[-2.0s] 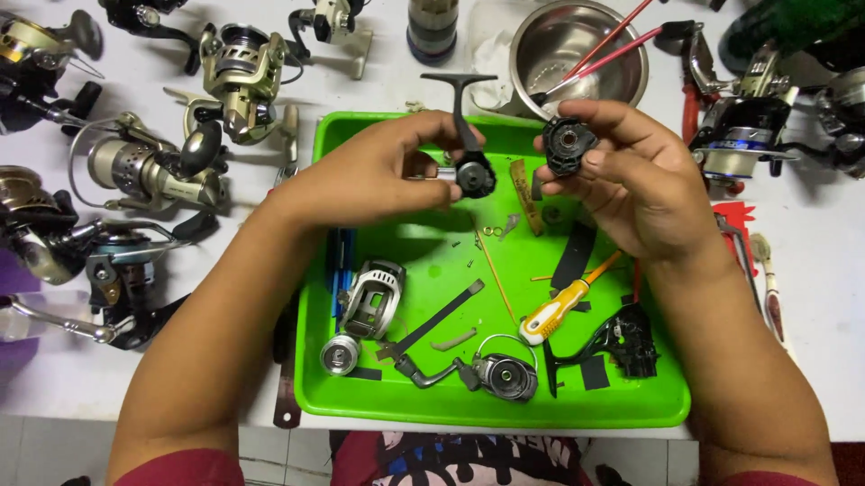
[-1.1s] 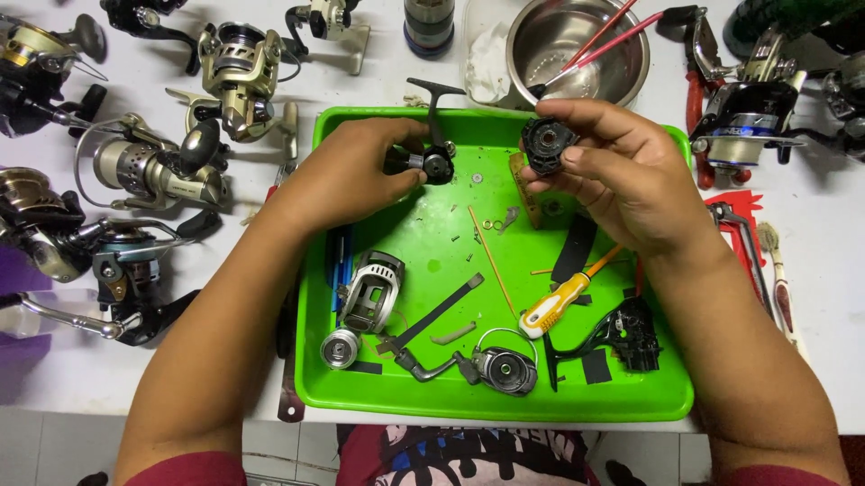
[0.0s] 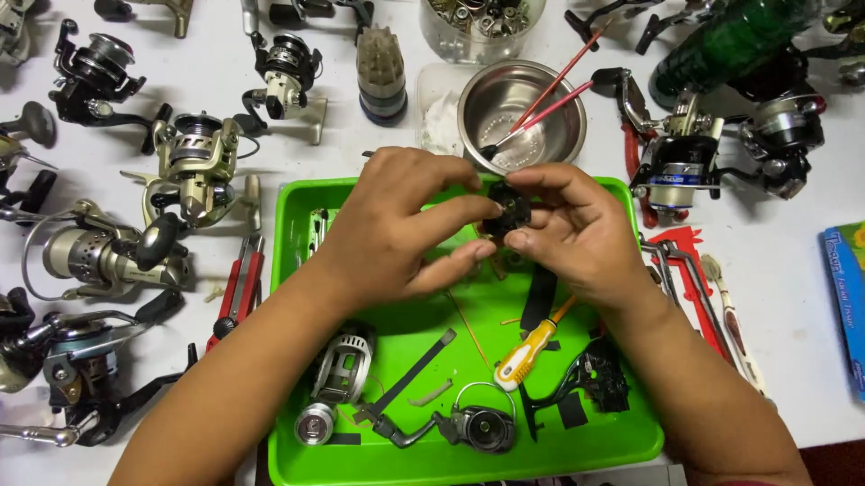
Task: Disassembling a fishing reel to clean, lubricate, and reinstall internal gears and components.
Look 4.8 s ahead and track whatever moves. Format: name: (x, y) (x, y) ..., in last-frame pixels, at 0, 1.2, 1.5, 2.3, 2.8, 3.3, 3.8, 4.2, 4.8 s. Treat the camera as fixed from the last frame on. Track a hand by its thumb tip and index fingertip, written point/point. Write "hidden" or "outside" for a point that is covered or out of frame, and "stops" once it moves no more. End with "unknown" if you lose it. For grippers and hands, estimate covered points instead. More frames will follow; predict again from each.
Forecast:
round black reel side cover: (507, 211) (508, 216) (506, 214) (498, 215) (495, 218) (464, 194) (456, 181) (453, 179) (439, 170)
thin wooden stick: (469, 325) (469, 325) (469, 325) (469, 325) (469, 325) (469, 325) (469, 325) (448, 322) (539, 273)
left hand: (493, 246)/(489, 208) (494, 267)/(505, 216) (497, 264)/(505, 211) (496, 257)/(495, 163) (494, 255)/(501, 182) (465, 227)/(473, 157) (456, 211)/(462, 146) (453, 210)/(458, 144) (440, 196)/(446, 122)
right hand: (510, 239)/(514, 180) (510, 243)/(518, 188) (506, 241)/(517, 187) (507, 247)/(516, 192) (508, 250)/(516, 197) (539, 202)/(572, 186) (474, 317)/(467, 301) (473, 325)/(465, 313) (537, 262)/(518, 264)

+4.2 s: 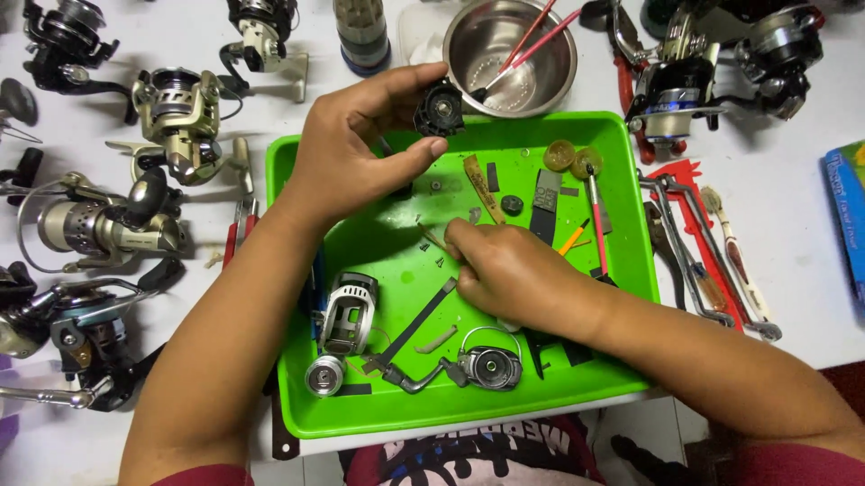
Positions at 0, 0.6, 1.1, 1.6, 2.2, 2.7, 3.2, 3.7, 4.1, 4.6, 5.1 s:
round black reel side cover: (439, 109) (424, 102) (446, 93) stops
thin wooden stick: (443, 248) (527, 169) outside outside outside (549, 1) (543, 10) (546, 9) (551, 7) (555, 6) outside
left hand: (442, 143)/(442, 71) (428, 130)/(427, 48) (434, 117)/(466, 52) (452, 124)/(462, 60) (453, 127)/(457, 58) (456, 131)/(459, 57) (456, 133)/(457, 57) (456, 133)/(457, 57) (460, 138)/(459, 61) (463, 138)/(462, 63) (454, 133)/(459, 56)
right hand: (473, 271)/(464, 258) (531, 192)/(512, 196) (569, 1)/outside (555, 34)/(573, 9) (527, 74)/(546, 57) (520, 82)/(541, 69) (517, 89)/(538, 74) (513, 96)/(535, 81) (520, 87)/(544, 70) (525, 87)/(546, 78) (532, 77)/(554, 64)

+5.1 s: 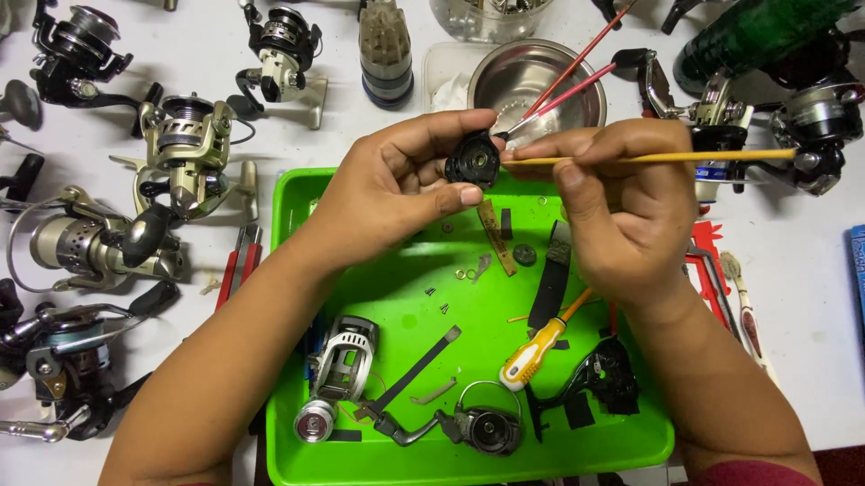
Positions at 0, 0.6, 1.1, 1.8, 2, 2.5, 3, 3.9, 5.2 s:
thin wooden stick: (647, 158) (622, 186) (627, 164) (627, 151) (630, 148) (643, 131) (629, 152) (637, 136) (638, 143)
right hand: (569, 164)/(595, 155) (543, 183)/(565, 173) (547, 174)/(577, 164) (549, 171)/(573, 162) (554, 166)/(578, 160) (572, 150)/(597, 140) (554, 165)/(577, 156) (572, 146)/(599, 142) (568, 154)/(596, 149)

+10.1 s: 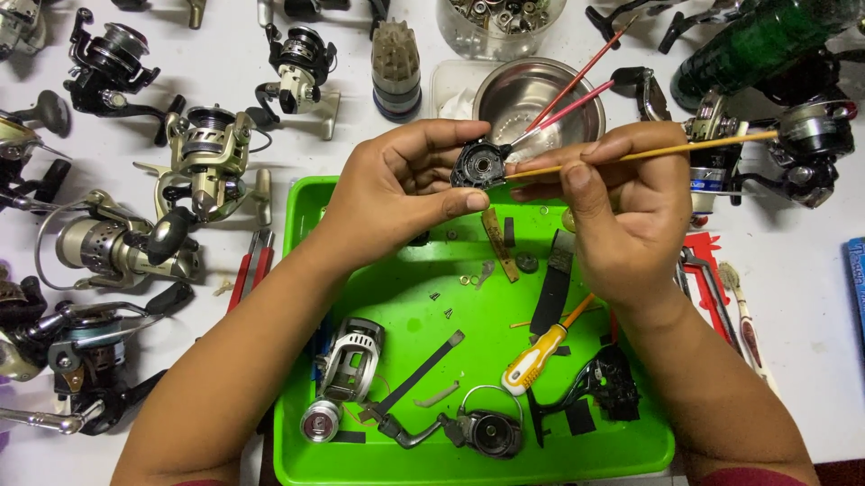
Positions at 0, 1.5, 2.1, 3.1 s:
thin wooden stick: (639, 155) (631, 174) (628, 170) (637, 153)
right hand: (576, 164)/(601, 158) (564, 179)/(586, 177) (559, 178)/(583, 172) (574, 166)/(600, 159)

